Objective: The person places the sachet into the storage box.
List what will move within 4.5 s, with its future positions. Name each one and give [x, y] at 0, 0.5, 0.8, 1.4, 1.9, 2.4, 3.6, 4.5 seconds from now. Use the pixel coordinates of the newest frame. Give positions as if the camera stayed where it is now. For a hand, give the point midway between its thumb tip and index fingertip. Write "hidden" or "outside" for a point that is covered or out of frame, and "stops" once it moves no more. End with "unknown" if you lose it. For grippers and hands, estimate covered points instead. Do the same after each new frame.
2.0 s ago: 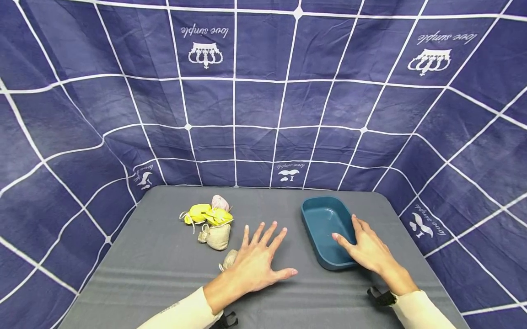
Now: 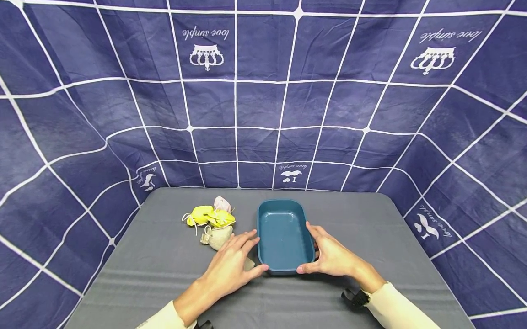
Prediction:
yellow sachet: [221, 218] [221, 218] [221, 218] [225, 216] [236, 211] [257, 206] [289, 207] [295, 217]
left hand: [259, 256] [232, 225] [222, 218] [222, 216] [233, 208] [254, 206] [291, 203] [295, 209]

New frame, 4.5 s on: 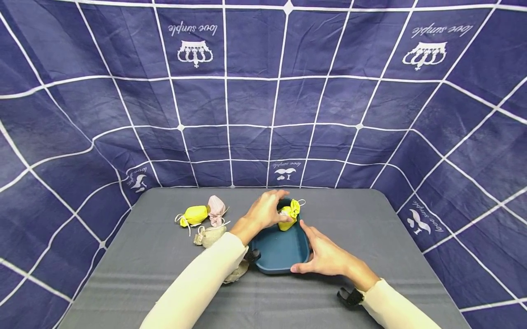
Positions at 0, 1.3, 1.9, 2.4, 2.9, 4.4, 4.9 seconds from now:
beige sachet: [211, 237] [211, 237] [211, 237] [211, 237] [209, 238] [215, 234] [220, 229]
left hand: [288, 207] [232, 206] [219, 221] [209, 242] [211, 241] [213, 233] [217, 229]

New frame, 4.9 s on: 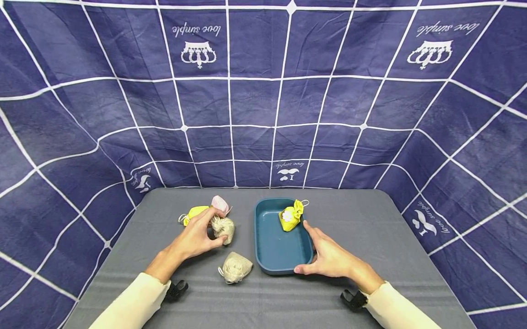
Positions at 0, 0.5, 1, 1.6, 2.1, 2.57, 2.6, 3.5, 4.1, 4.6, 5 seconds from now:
beige sachet: [223, 229] [229, 223] [239, 218] [254, 211] [269, 205] [274, 206] [274, 205] [272, 220] stops
left hand: [220, 229] [226, 222] [236, 215] [253, 209] [270, 202] [274, 203] [274, 203] [276, 209] [256, 204] [229, 204] [210, 205]

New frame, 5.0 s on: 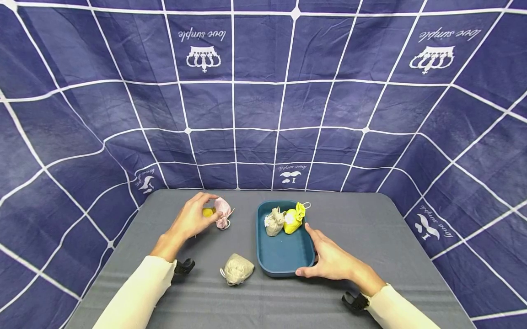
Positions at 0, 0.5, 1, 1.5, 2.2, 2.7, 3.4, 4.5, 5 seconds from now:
yellow sachet: [206, 214] [206, 214] [199, 216] [198, 215] [198, 215] [199, 216] [199, 214] [211, 211] [229, 213]
left hand: [213, 207] [197, 211] [195, 216] [196, 216] [197, 216] [197, 215] [196, 213] [210, 210] [227, 213]

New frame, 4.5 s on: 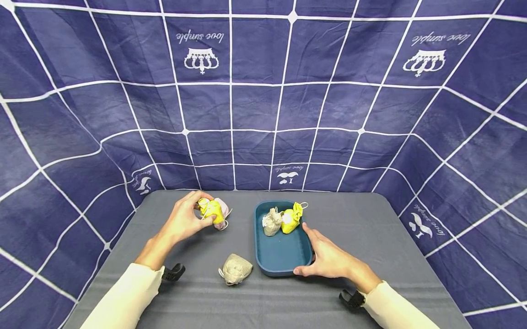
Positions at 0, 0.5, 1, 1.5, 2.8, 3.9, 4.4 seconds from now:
yellow sachet: [211, 211] [228, 213] [246, 216] [263, 219] [293, 230] [295, 238] [294, 239]
left hand: [208, 211] [226, 213] [245, 217] [262, 219] [294, 232] [294, 227] [272, 226]

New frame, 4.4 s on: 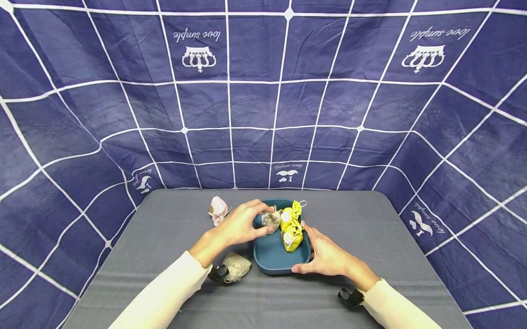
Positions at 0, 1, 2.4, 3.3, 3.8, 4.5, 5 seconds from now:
beige sachet: [236, 268] [236, 268] [227, 260] [226, 254] [230, 245] [245, 235] [257, 229]
left hand: [269, 223] [242, 256] [228, 263] [227, 257] [229, 247] [245, 239] [257, 232]

